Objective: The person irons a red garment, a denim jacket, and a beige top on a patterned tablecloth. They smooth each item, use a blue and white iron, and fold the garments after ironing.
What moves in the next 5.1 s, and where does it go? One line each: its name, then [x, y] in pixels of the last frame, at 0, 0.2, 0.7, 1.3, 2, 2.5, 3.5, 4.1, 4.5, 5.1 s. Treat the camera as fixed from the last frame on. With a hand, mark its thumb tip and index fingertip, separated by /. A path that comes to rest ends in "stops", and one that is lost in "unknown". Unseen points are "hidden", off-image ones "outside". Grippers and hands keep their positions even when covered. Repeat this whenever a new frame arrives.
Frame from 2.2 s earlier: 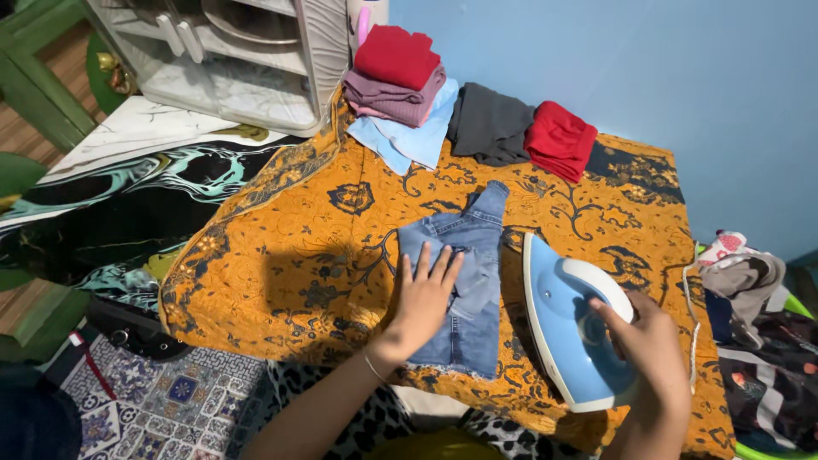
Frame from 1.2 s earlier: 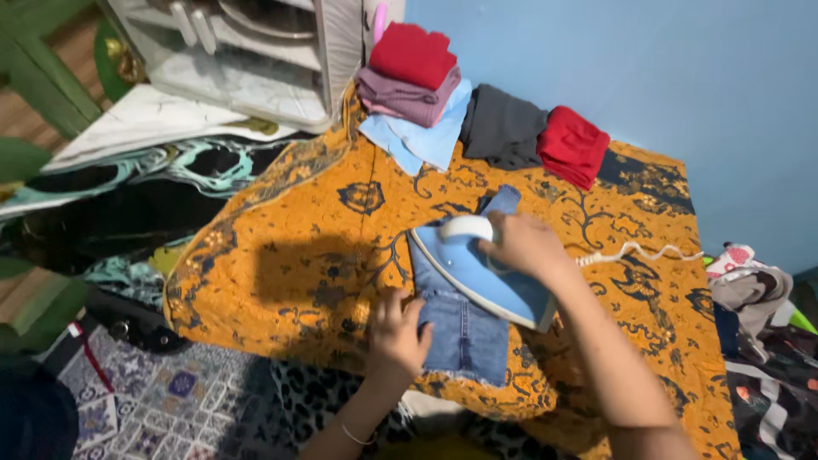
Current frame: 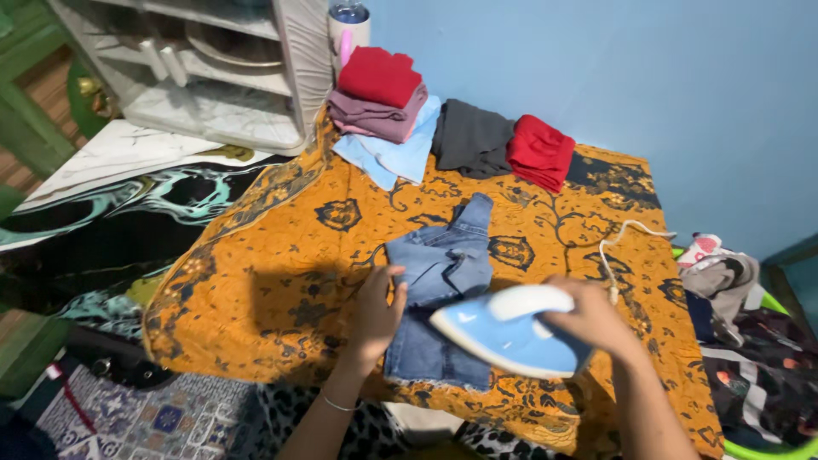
blue and white iron: [514, 332] [602, 255] [636, 262] [638, 250] stops
small blue denim jacket: [438, 291] [457, 287] [463, 286] [443, 287] [434, 285] [440, 294] [440, 289] [432, 291] [436, 285] [443, 328]
left hand: [405, 285]/[401, 270] [438, 299]/[428, 268] [459, 303]/[480, 255] [426, 260]/[411, 230] [433, 262]/[415, 231] [462, 293]/[472, 245] [423, 259]/[401, 227] [464, 306]/[468, 263] [440, 291]/[446, 297] [410, 338]/[410, 311]
right hand: [547, 315]/[542, 298] [629, 264]/[632, 248] [650, 283]/[658, 274] [476, 217]/[484, 206] [472, 277]/[454, 258] [483, 267]/[474, 258] [463, 270]/[446, 262] [480, 245]/[480, 221] [445, 264]/[428, 217] [477, 378]/[454, 348]

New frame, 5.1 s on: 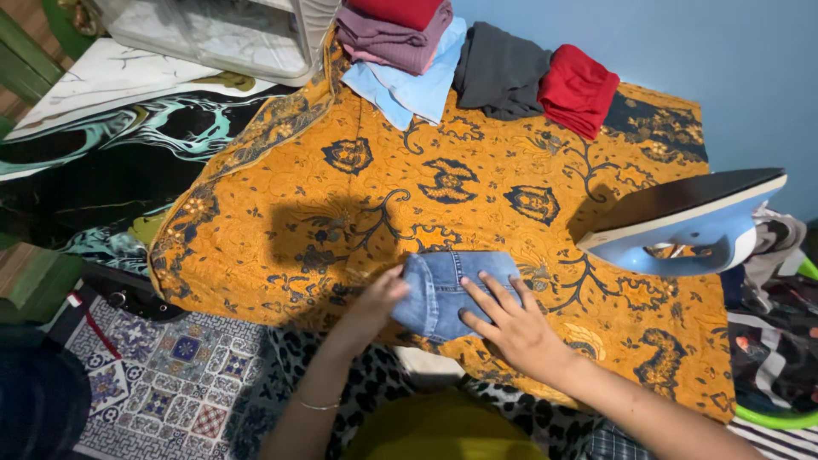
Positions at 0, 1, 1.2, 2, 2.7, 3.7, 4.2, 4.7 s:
blue and white iron: [686, 224] [686, 224] [686, 224] [686, 224] [707, 204] outside stops
small blue denim jacket: [454, 291] [499, 141] [515, 71] [496, 45] stops
beige ribbed top: [773, 249] [773, 249] [773, 249] [773, 249] [773, 249] [773, 249] outside outside
left hand: [418, 299]/[420, 271] [463, 127]/[469, 116] [489, 67]/[488, 48] [472, 62]/[460, 62] [521, 279]/[511, 265] [530, 269]/[522, 259] [799, 355]/outside outside
right hand: [486, 342]/[464, 312] [552, 142]/[544, 134] [558, 78]/[551, 71] [515, 115]/[522, 119] [670, 257]/[663, 255] [751, 276]/[774, 261] unknown

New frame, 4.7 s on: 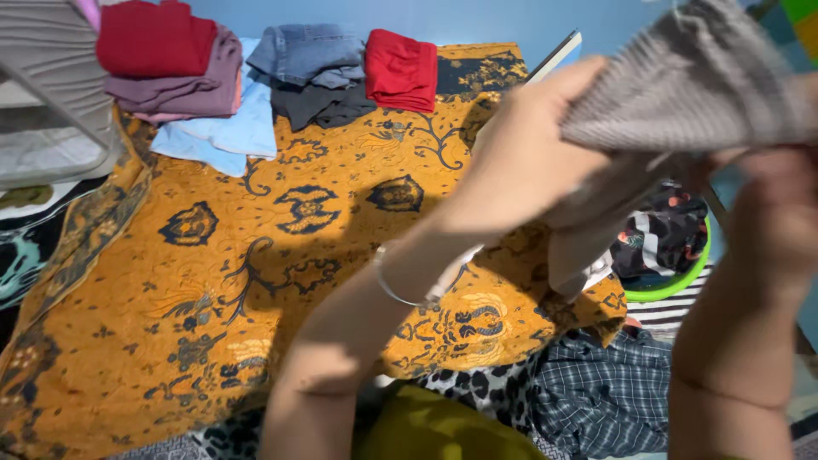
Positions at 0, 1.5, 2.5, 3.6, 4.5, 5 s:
blue and white iron: [552, 61] [552, 61] [552, 61] [552, 61] [490, 121] [335, 214]
beige ribbed top: [665, 121] [216, 268] [346, 279] [341, 282] [301, 265] [301, 265]
left hand: [647, 141]/[641, 51] outside [159, 230]/[117, 212] [438, 203]/[443, 198] [475, 319]/[462, 267] [247, 339]/[199, 313]

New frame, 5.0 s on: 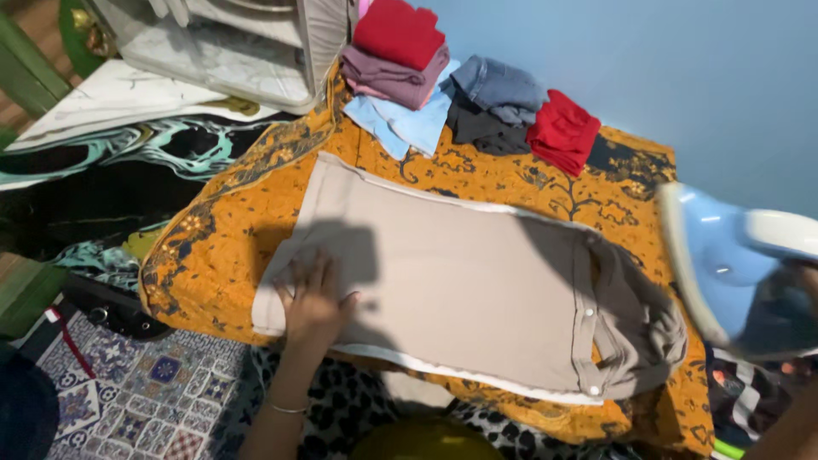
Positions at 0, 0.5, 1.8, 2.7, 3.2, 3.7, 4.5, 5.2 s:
blue and white iron: [585, 247] [429, 278] [373, 185] [339, 282] [403, 314] [539, 282] [552, 291] [682, 203]
left hand: [362, 301]/[339, 260] [358, 299]/[328, 269] [303, 186]/[298, 174] [264, 255]/[275, 244] [328, 266]/[312, 243] [427, 292]/[411, 255] [427, 294]/[409, 255] [421, 300]/[405, 257]

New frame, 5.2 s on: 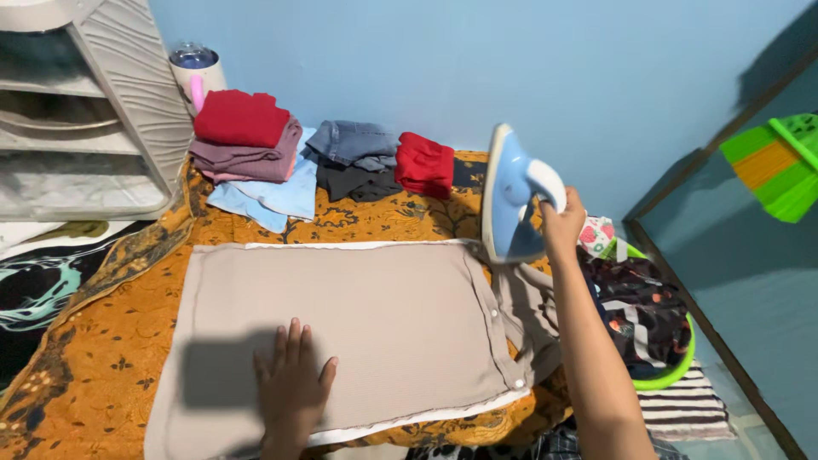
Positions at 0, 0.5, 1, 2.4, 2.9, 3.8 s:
beige ribbed top: [351, 339] [351, 339] [365, 320] [360, 266] [371, 272] [390, 343]
left hand: [333, 362]/[304, 326] [350, 385]/[324, 339] [265, 440]/[263, 420] [201, 229]/[198, 222] [246, 240]/[246, 227] [262, 326]/[271, 297]
right hand: [543, 205]/[549, 197] [546, 222]/[572, 212] [479, 392]/[482, 360] [461, 227]/[464, 215] [467, 245]/[474, 230] [500, 292]/[503, 279]

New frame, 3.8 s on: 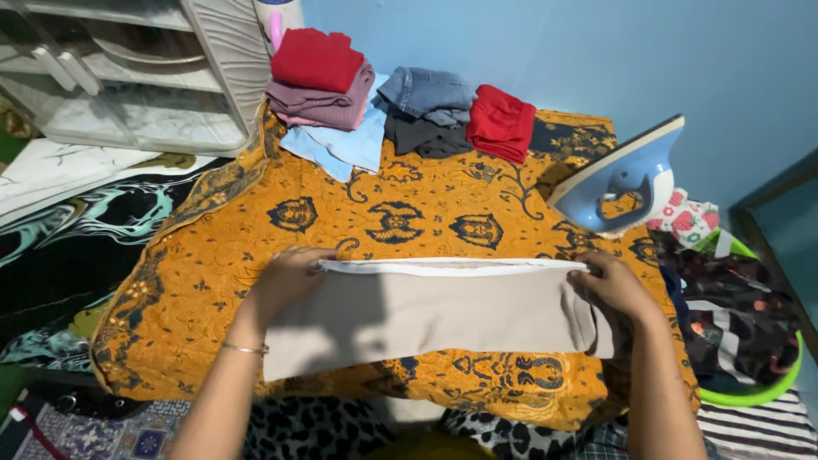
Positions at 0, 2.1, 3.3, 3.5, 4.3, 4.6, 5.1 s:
blue and white iron: [622, 181] [680, 217] [330, 310] [329, 310] [347, 317] [445, 341] [568, 330]
left hand: [326, 276]/[336, 249] [407, 375]/[398, 335] [298, 266]/[284, 229] [286, 263]/[282, 240] [288, 310]/[276, 287] [357, 324]/[333, 291] [362, 332]/[332, 292]
right hand: [571, 273]/[576, 259] [718, 253]/[716, 222] [345, 303]/[343, 266] [343, 303]/[341, 266] [336, 310]/[331, 275] [437, 317]/[451, 285] [558, 291]/[571, 272]

